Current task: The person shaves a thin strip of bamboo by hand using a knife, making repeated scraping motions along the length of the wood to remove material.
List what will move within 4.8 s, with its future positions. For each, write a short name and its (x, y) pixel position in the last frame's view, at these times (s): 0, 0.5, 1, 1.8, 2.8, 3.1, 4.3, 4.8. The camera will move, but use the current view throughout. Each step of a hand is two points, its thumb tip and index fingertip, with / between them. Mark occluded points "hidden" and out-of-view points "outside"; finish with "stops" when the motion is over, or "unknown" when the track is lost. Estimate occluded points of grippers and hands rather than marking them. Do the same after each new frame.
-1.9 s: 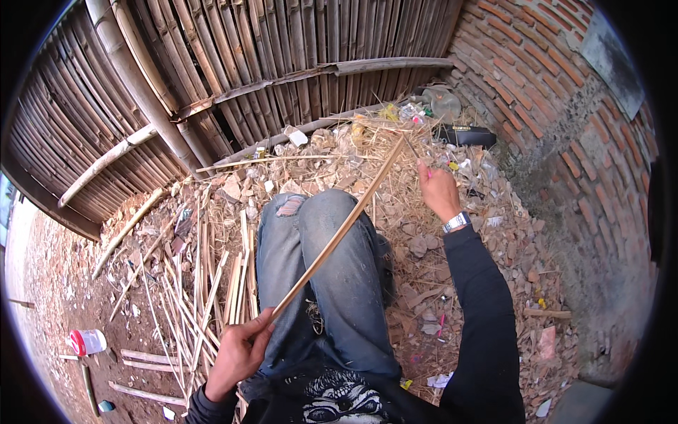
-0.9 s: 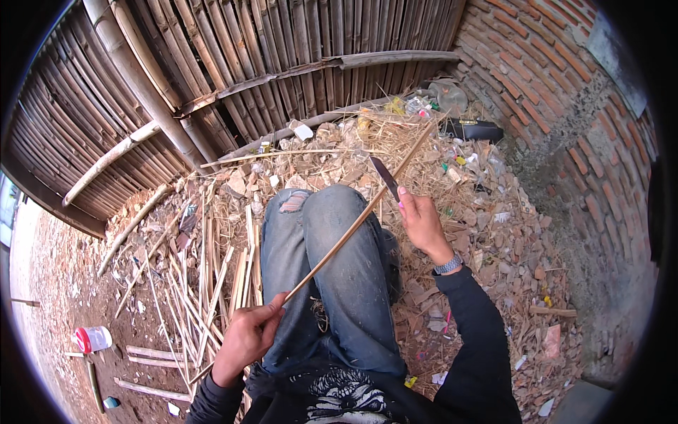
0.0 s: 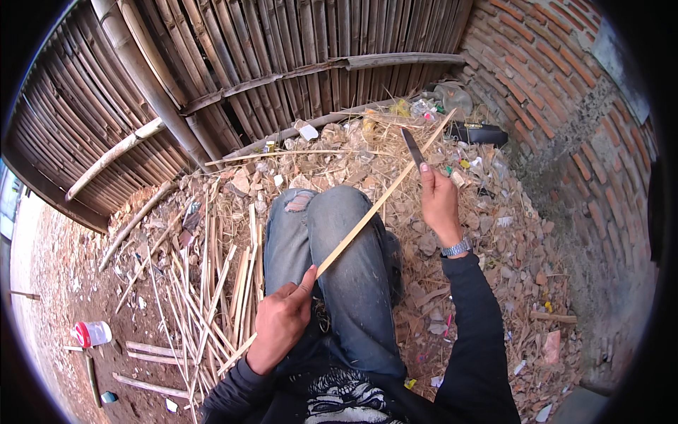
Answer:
thin bamboo strip: (354, 233) (361, 220) (346, 244) (362, 217) (358, 221) (358, 222) (350, 222) (352, 222)
knife with pink handle: (420, 160) (355, 228) (425, 156) (356, 219) (351, 232) (430, 144) (378, 181) (409, 163)
left hand: (305, 296)/(315, 270) (325, 279)/(326, 252) (277, 332)/(275, 310) (307, 299)/(307, 283) (293, 307)/(296, 290) (293, 309)/(295, 293) (287, 307)/(303, 297) (287, 300)/(307, 305)
right hand: (423, 167)/(424, 185) (364, 230)/(374, 244) (428, 163)/(422, 167) (368, 228)/(363, 210) (370, 231)/(363, 217) (426, 157)/(424, 145) (382, 193)/(378, 181) (408, 174)/(405, 165)

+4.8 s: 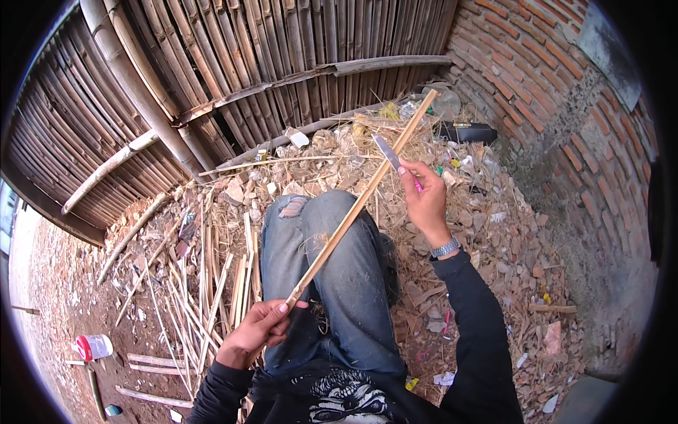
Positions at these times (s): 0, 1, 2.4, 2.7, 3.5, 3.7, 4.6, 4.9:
thin bamboo strip: (345, 225) (339, 228) (354, 213) (358, 207) (364, 204) (361, 204) (359, 194) (368, 191)
knife with pink handle: (398, 165) (399, 150) (337, 241) (361, 222) (345, 249) (384, 191) (373, 223) (333, 253)
left hand: (285, 303)/(305, 307) (287, 307)/(306, 308) (315, 287)/(327, 278) (316, 287)/(323, 273) (328, 281)/(326, 266) (320, 287)/(313, 272) (322, 282)/(313, 268) (328, 279)/(316, 264)
right hand: (398, 176)/(395, 168) (405, 155)/(403, 147) (354, 244)/(349, 234) (369, 230)/(364, 220) (355, 255)/(350, 244) (388, 196)/(388, 202) (367, 237)/(374, 246) (339, 260)/(341, 253)

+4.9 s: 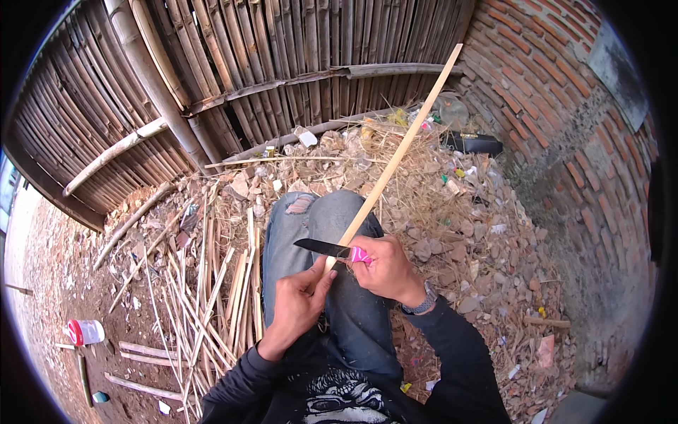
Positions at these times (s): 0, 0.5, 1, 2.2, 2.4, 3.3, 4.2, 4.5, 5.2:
thin bamboo strip: (376, 192) (368, 182) (222, 169) (365, 214) (365, 211) (364, 213) (364, 217) (368, 216) (370, 213)
knife with pink handle: (339, 251) (398, 259) (485, 275) (371, 204) (354, 235) (356, 223) (375, 202) (372, 227) (369, 251)
curly bamboo shaving: (350, 266) (366, 270) (376, 311) hidden hidden hidden hidden hidden hidden
left hand: (332, 277)/(321, 261) (335, 259)/(341, 245) (234, 203)/(242, 195) (320, 290)/(327, 282) (323, 283)/(332, 280) (322, 276)/(337, 274) (315, 284)/(336, 288) (315, 284)/(337, 288) (324, 283)/(343, 279)
right hand: (345, 258)/(347, 251) (369, 266)/(384, 277) (456, 298)/(454, 302) (377, 209)/(384, 222) (362, 234)/(373, 246) (366, 224)/(378, 239) (385, 204)/(394, 219) (382, 231)/(393, 247) (376, 258)/(383, 281)

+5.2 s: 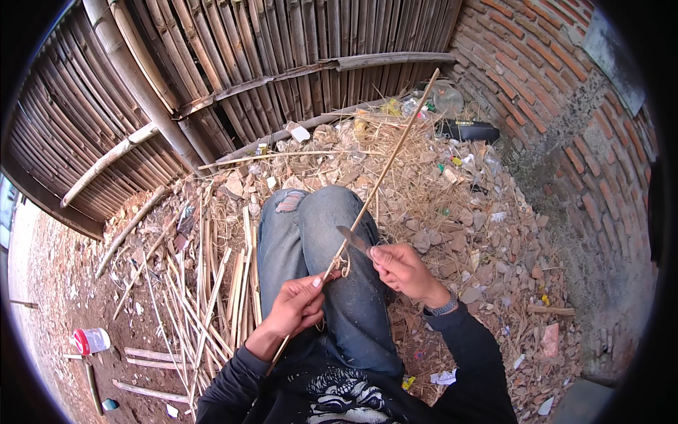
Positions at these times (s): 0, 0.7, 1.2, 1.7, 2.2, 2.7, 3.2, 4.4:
thin bamboo strip: (364, 208) (364, 202) (325, 184) (367, 192) (371, 206) (327, 184) (184, 163) (364, 234)
knife with pink handle: (363, 247) (345, 264) (421, 232) (351, 243) (344, 259) (389, 262) (422, 300) (388, 183)
thin bamboo fiber: hidden hidden hidden hidden hidden (340, 276) (336, 312) hidden
left hand: (319, 281)/(339, 276) (332, 281)/(340, 270) (298, 256)/(319, 246) (335, 279)/(333, 257) (332, 279)/(340, 265) (317, 249)/(337, 238) (206, 203)/(200, 179) (306, 308)/(326, 299)
right hand: (371, 254)/(380, 277) (358, 271)/(359, 268) (416, 234)/(409, 238) (340, 259)/(353, 252) (350, 265)/(356, 264) (355, 279)/(377, 284) (395, 324)/(408, 323) (394, 188)/(398, 205)

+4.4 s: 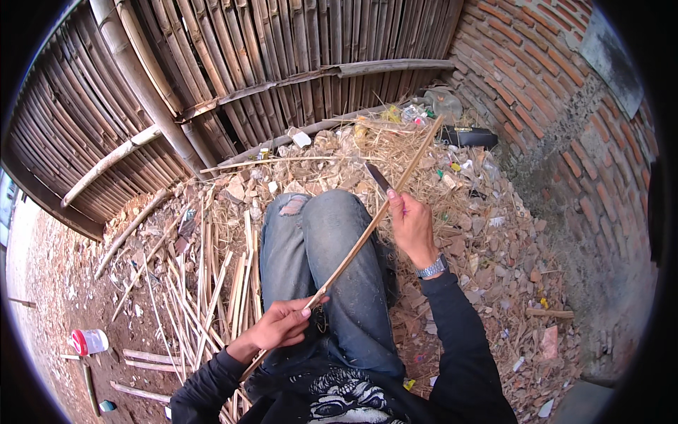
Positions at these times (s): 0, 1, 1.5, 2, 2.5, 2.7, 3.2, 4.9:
thin bamboo strip: (363, 237) (374, 213) (370, 218) (372, 223) (363, 222) (360, 221) stops
knife with pink handle: (387, 188) (368, 241) (340, 263) (352, 257) (352, 256) (367, 275) (351, 263) (396, 184)
left hand: (307, 310)/(326, 302) (330, 286)/(347, 274) (327, 289)/(344, 277) (325, 289)/(348, 283) unknown
right hand: (392, 193)/(397, 209) (366, 251)/(375, 269) (346, 268)/(354, 267) (346, 269)/(352, 273) (366, 265)/(369, 263) (360, 277)/(373, 280) (359, 268)/(373, 273) (402, 193)/(399, 185)

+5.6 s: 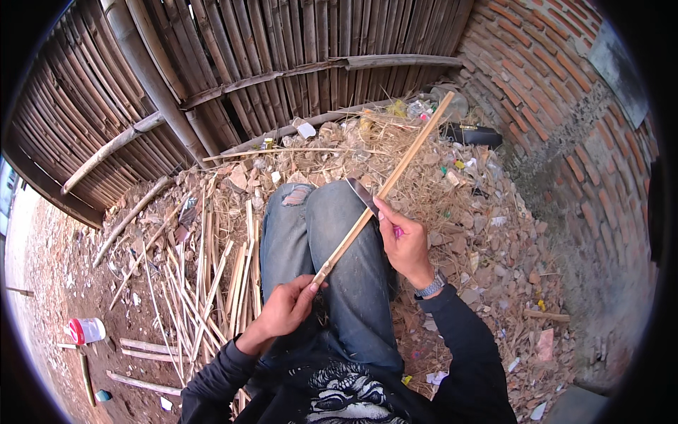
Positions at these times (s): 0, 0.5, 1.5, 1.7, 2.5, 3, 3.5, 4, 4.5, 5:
thin bamboo strip: (366, 217) (374, 209) (362, 216) (354, 234) (369, 221) (368, 211) (354, 230) (363, 211) (371, 199) (373, 199)
knife with pink handle: (376, 208) (362, 246) (372, 233) (402, 184) (360, 251) (388, 198) (428, 127) (391, 177) (350, 238) (359, 238)
left hand: (315, 287)/(323, 289) (324, 282)/(335, 290) (317, 296)/(325, 300) (307, 311)/(315, 314) (329, 298)/(333, 284) (322, 296)/(319, 279) (291, 319)/(287, 304) (315, 292)/(311, 281) (329, 270)/(324, 268) (327, 282)/(319, 263)
right hand: (384, 214)/(380, 195) (376, 247)/(368, 229) (373, 238)/(389, 241) (405, 195)/(417, 204) (343, 266)/(357, 267) (397, 203)/(394, 217) (433, 135)/(432, 156) (399, 182)/(397, 201) (363, 240)/(372, 255) (354, 250)/(356, 247)

